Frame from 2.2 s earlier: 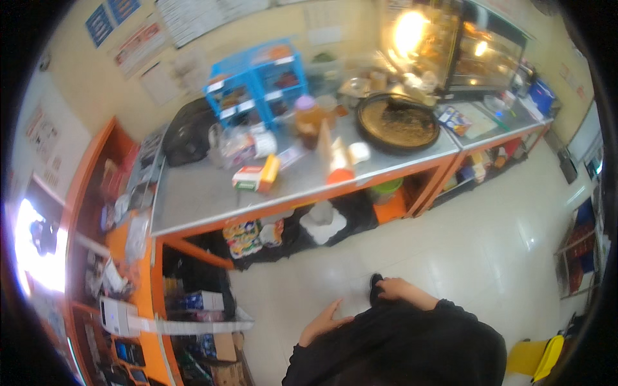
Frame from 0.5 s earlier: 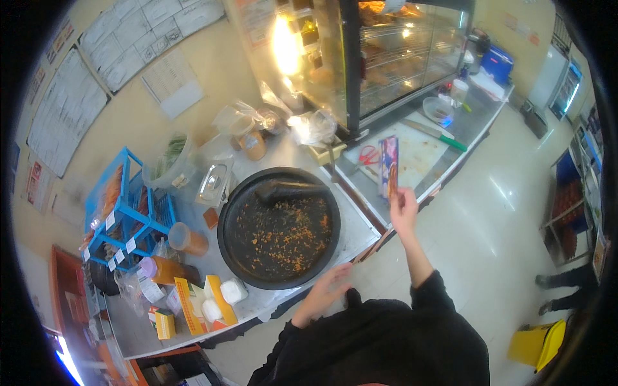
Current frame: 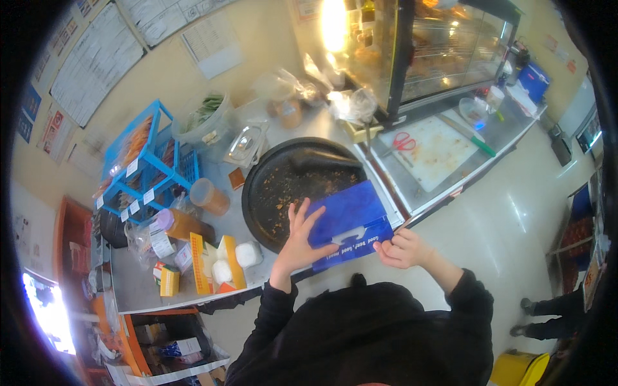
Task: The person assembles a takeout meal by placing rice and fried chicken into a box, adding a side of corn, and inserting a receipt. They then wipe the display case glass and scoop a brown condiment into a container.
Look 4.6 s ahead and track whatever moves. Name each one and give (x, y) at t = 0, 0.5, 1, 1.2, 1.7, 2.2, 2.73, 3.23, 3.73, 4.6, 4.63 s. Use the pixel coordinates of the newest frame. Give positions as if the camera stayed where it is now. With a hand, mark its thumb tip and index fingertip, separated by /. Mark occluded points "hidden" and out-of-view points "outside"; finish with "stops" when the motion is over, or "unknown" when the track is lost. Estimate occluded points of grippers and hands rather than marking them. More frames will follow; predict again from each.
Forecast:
blue printed takeout box: (350, 224) (305, 242) (266, 258) (238, 274) (249, 298) (220, 282) (235, 252) (237, 260) (249, 257) (231, 264) (231, 264)
large yellow and orange takeout box: (217, 264) (217, 264) (217, 264) (217, 264) (217, 264) (217, 264) (217, 264) (217, 264) (223, 264) (197, 274) (204, 269)
left hand: (334, 246)/(323, 208) (294, 242)/(280, 217) (247, 267)/(218, 246) (237, 287)/(226, 267) (249, 334)/(232, 299) (243, 318)/(203, 292) (269, 280)/(234, 270) (268, 297)/(238, 284) (225, 286)/(217, 286) (203, 298)/(206, 286) (207, 296)/(208, 283)
right hand: (380, 247)/(382, 249) (323, 273)/(316, 272) (295, 268)/(293, 262) (290, 299)/(265, 297) (234, 253)/(226, 241) (274, 278)/(270, 258) (249, 276)/(245, 252) (246, 285)/(239, 263) (259, 271)/(249, 244) (231, 291)/(233, 267) (233, 289)/(237, 264)

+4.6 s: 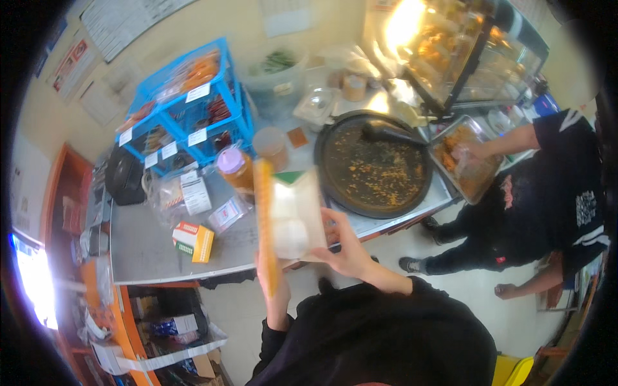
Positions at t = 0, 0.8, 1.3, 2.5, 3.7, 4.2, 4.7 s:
large yellow and orange takeout box: (289, 218) (421, 163) (420, 159) (416, 160) (414, 161) (416, 156) (416, 148)
left hand: (275, 255)/(269, 240) (386, 171)/(388, 172) (387, 169)/(386, 170) (382, 170)/(385, 173) stops
right hand: (318, 243)/(326, 214) (428, 182)/(425, 183) (428, 178)/(423, 182) (428, 178)/(422, 181) (427, 179)/(421, 181) (423, 181)/(420, 186) (420, 182)/(419, 185)

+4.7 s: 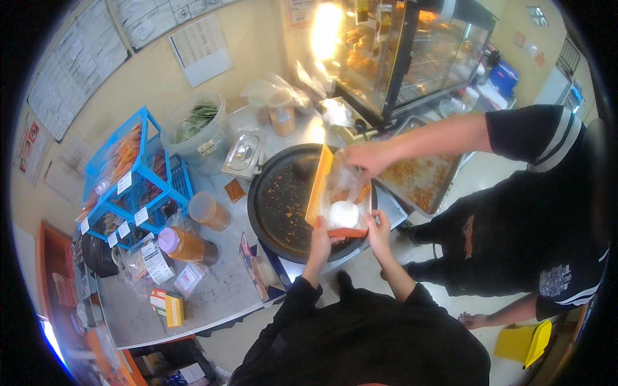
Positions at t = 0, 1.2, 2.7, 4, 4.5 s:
large yellow and orange takeout box: (340, 195) (295, 190) (144, 354) (129, 311) (129, 311)
small white, green and yellow carton: (167, 307) (167, 307) (167, 307) (146, 264) (148, 261)
white paper receipt: hidden hidden (205, 285) (167, 277) (162, 296)
left hand: (319, 215)/(329, 215) (273, 219)/(293, 212) (157, 370)/(165, 360) (133, 328)/(130, 332) (162, 311)/(154, 292)
right hand: (366, 214)/(367, 215) (420, 87)/(416, 99) (214, 299)/(209, 287) (171, 287)/(171, 278) (165, 296)/(167, 294)

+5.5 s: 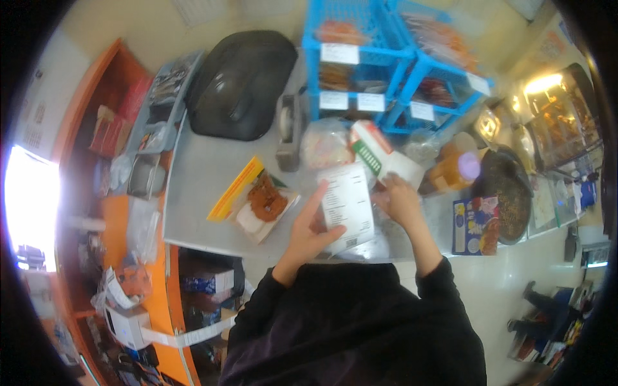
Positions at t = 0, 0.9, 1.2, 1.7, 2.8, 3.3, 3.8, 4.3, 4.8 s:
white paper receipt: (348, 207) (372, 158) (376, 162) (343, 189) (302, 233) (318, 220) (319, 212) (292, 226) (292, 226)
left hand: (341, 229)/(323, 182) (370, 186)/(344, 140) (371, 189)/(347, 141) (342, 213)/(319, 164) (303, 251)/(285, 209) (320, 242)/(308, 212) (298, 231)/(293, 218) (271, 225)/(271, 221) (177, 141)/(177, 136)
right hand: (380, 193)/(383, 180) (477, 84)/(479, 83) (482, 79)/(482, 76) (460, 93)/(458, 75) (327, 202)/(327, 197) (324, 224)/(325, 221) (313, 226)/(310, 206) (296, 223)/(301, 206) (275, 141)/(277, 136)

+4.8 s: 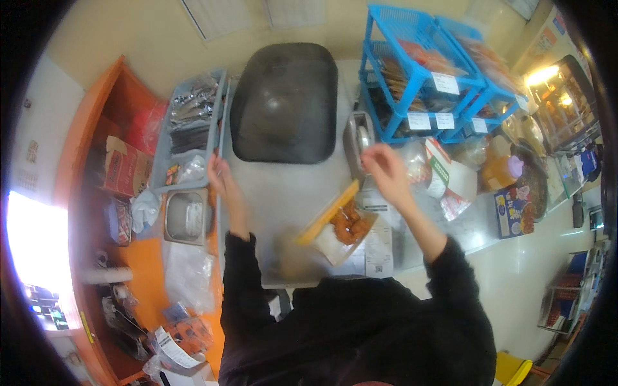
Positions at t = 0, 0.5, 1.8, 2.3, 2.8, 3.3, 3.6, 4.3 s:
square steel pan lid: hidden hidden (252, 206) (254, 205) (255, 171) (347, 133) (341, 136) (341, 136)
left hand: (227, 171)/(222, 165) (230, 130)/(243, 131) (237, 232)/(226, 227) (246, 236)/(230, 236) (240, 202)/(235, 198) (347, 156)/(341, 151) (313, 197)/(312, 194) (226, 241)/(224, 230)
right hand: (366, 163)/(365, 158) (307, 152)/(337, 118) (331, 150)/(299, 146) (259, 179)/(260, 167) (257, 175)/(261, 152) (343, 170)/(347, 161) (265, 192)/(261, 191) (255, 227)/(256, 224)

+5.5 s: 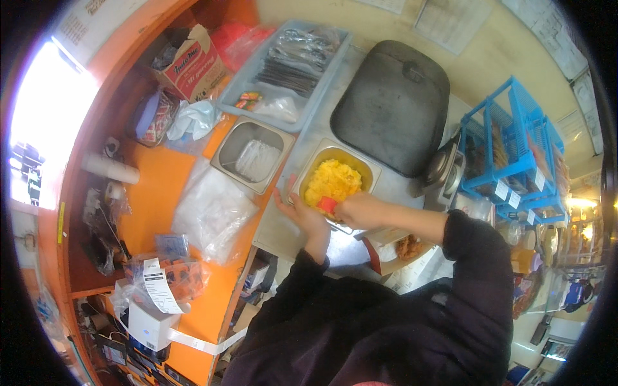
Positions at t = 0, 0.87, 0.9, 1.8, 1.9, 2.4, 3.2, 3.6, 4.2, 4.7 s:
large yellow and orange takeout box: (394, 250) (395, 246) (395, 246) (395, 232) (395, 232) (395, 235) (386, 242) (396, 226) stops
red serving scoop: (328, 205) (412, 195) (417, 204) (377, 241) (376, 242) (384, 244) (341, 189) stops
left hand: (293, 192)/(280, 182) (361, 272)/(361, 264) (366, 270)/(365, 264) (364, 257)/(355, 242) (364, 257)/(355, 243) (366, 258)/(355, 241) (375, 248)/(363, 231) (381, 225)/(363, 222) (388, 220)/(369, 203) (364, 234)/(366, 203)
right hand: (344, 218)/(345, 217) (442, 201)/(432, 205) (448, 209)/(438, 212) (390, 272)/(391, 256) (390, 272)/(391, 256) (399, 275)/(400, 260) (413, 206)/(420, 199) (426, 253)/(424, 250) (423, 221)/(438, 206) (441, 223)/(443, 214)

